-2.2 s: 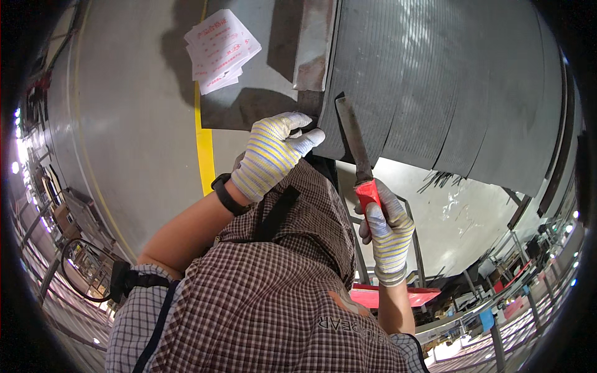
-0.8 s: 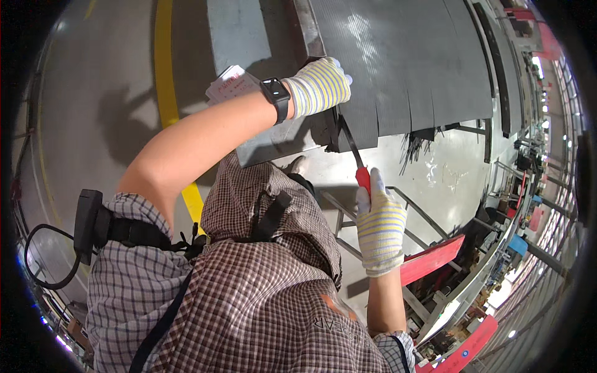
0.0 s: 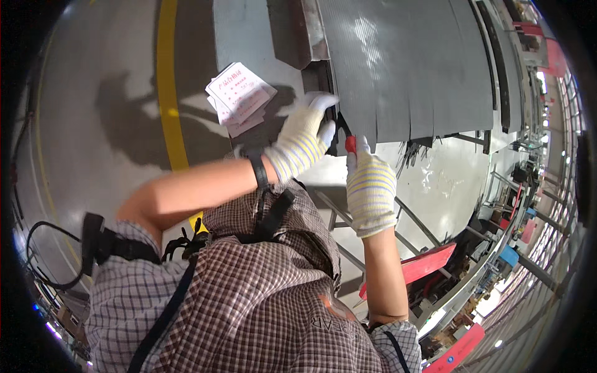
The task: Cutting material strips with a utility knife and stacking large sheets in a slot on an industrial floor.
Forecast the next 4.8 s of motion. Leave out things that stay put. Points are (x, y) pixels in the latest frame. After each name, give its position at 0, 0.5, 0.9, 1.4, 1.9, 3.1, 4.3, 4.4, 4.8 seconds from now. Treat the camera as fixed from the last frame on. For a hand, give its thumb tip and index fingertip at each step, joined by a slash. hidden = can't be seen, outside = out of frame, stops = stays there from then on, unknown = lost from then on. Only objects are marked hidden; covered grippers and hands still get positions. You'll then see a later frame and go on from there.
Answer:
red-handled knife: (348, 135) (347, 108) (350, 149) (349, 180) (341, 167) (321, 156) (391, 62) stops
wide dark gray ribbed strip stack: (353, 56) (353, 56) (353, 56) (353, 56) (353, 56) (353, 56) (341, 73) stops
left hand: (334, 117)/(339, 100) (334, 117)/(334, 113) (381, 112)/(382, 82) unknown
right hand: (353, 160)/(367, 140) (349, 127)/(360, 108) (349, 171)/(361, 150) (341, 184)/(354, 185) (337, 173)/(343, 179) (333, 171)/(331, 170) (346, 163)/(345, 157) (348, 164)/(349, 157) (355, 166)/(355, 158)

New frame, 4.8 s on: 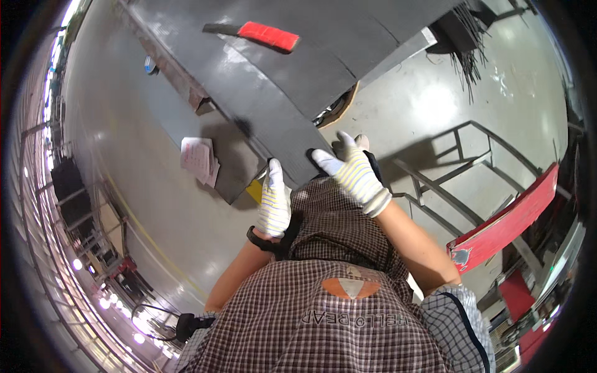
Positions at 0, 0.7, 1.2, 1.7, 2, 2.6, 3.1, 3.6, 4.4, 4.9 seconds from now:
bundle of thin black offcut strips: hidden (252, 115) (263, 112) (258, 119) (263, 116) (249, 125) (264, 118) (292, 128) (284, 113) (403, 250)
wide dark gray ribbed strip stack: (233, 89) (257, 89) (264, 92) (267, 95) (268, 93) (270, 86) (272, 86) (258, 93) (215, 69) (215, 69)
left hand: (273, 161)/(292, 153) (290, 154)/(299, 155) (300, 158)/(292, 165) (298, 155)/(297, 158) (302, 155)/(300, 158) (282, 159)/(283, 154) (303, 160)/(303, 152) (336, 204)/(335, 197) (222, 98)/(201, 91) (219, 92)/(206, 94)
right hand: (315, 156)/(337, 136) (311, 159)/(312, 146) (310, 160)/(313, 146) (311, 160)/(314, 144) (313, 160)/(315, 144) (306, 147)/(309, 135) (307, 143)/(308, 135) (300, 158)/(297, 157) (366, 246)/(371, 235) (403, 298)/(403, 301)

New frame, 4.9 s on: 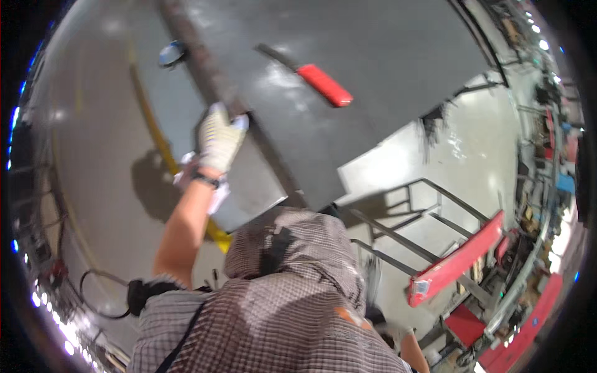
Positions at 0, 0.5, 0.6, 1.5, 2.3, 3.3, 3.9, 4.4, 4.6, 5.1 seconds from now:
bundle of thin black offcut strips: (372, 284) (447, 194) (457, 180) hidden hidden hidden hidden hidden hidden hidden
wide dark gray ribbed strip stack: (268, 101) (268, 101) (268, 101) (244, 108) (250, 113) (258, 121) (224, 126) hidden hidden hidden
left hand: (243, 116)/(226, 113) (203, 164)/(184, 156) (200, 178)/(187, 173) (263, 199)/(251, 187) (294, 204)/(269, 194) (292, 205)/(268, 189) (268, 233)/(256, 231) (444, 162)/(428, 158) (467, 137)/(460, 127) (472, 59)/(468, 50)
right hand: (377, 324)/(377, 326) (497, 186)/(498, 188) (508, 146)/(508, 150) (405, 173)/(397, 170) (319, 186)/(309, 192) (322, 189)/(313, 190) (365, 179)/(355, 184) (474, 92)/(461, 96) (473, 67)/(462, 71) (465, 58)/(462, 62)

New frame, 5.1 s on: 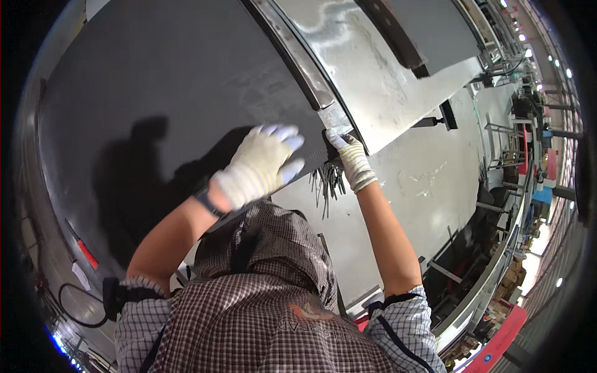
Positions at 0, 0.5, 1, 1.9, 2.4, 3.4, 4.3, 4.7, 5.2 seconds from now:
bundle of long dark gray strips: hidden (287, 76) (290, 91) (302, 137) (305, 132) (311, 149) (320, 171) (320, 172) (325, 174)
left hand: (295, 164)/(297, 140) (298, 124)/(304, 101) (296, 124)/(303, 101) (340, 166)/(331, 168) (345, 180)/(336, 178) (331, 167)/(330, 162) (352, 182)/(344, 177) (352, 185)/(343, 179) (354, 173)/(344, 171)
right hand: (328, 131)/(329, 134) (318, 138)/(323, 142) (326, 156)/(328, 161) (357, 249)/(356, 233) (334, 228)/(337, 204) (348, 252)/(349, 231) (365, 283)/(364, 268) (369, 281)/(368, 267) (382, 282)/(380, 270)

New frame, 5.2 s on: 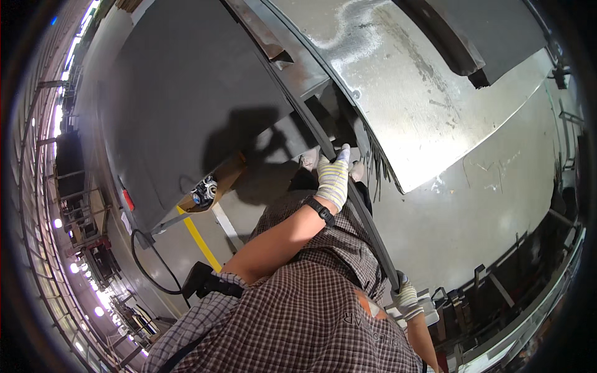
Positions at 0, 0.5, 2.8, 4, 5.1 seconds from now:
bundle of long dark gray strips: (326, 147) (339, 162) (199, 207) (177, 248) (179, 243)
left hand: (345, 144)/(339, 143) (357, 162)/(353, 162) (136, 138)/(140, 130) (142, 217)/(143, 212) (148, 205)/(148, 202)
right hand: (395, 288)/(397, 273) (406, 301)/(411, 285) (303, 295)/(310, 284) (268, 322)/(268, 310) (247, 315)/(252, 307)

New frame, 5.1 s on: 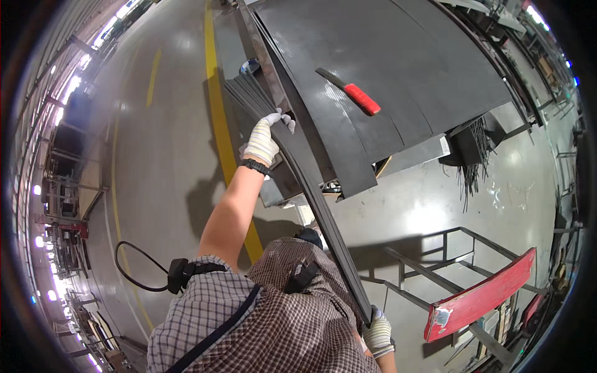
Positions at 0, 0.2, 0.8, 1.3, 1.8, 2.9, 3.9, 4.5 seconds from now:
bundle of long dark gray strips: (307, 188) (303, 189) (317, 170) (319, 148) (321, 147) (329, 141) (322, 132) (311, 125)
left hand: (278, 114)/(279, 112) (267, 117)/(267, 114) (311, 116)/(300, 125) (310, 85)/(292, 100) (302, 75)/(290, 88) (344, 158)/(326, 146) (290, 74)/(289, 76) (279, 63)/(279, 65)
right hand: (365, 323)/(375, 307) (361, 319)/(371, 305) (364, 325)/(371, 314) (371, 305)/(373, 292) (370, 302)/(375, 283) (369, 259)/(367, 253) (368, 269)/(371, 252) (366, 267)/(369, 254)

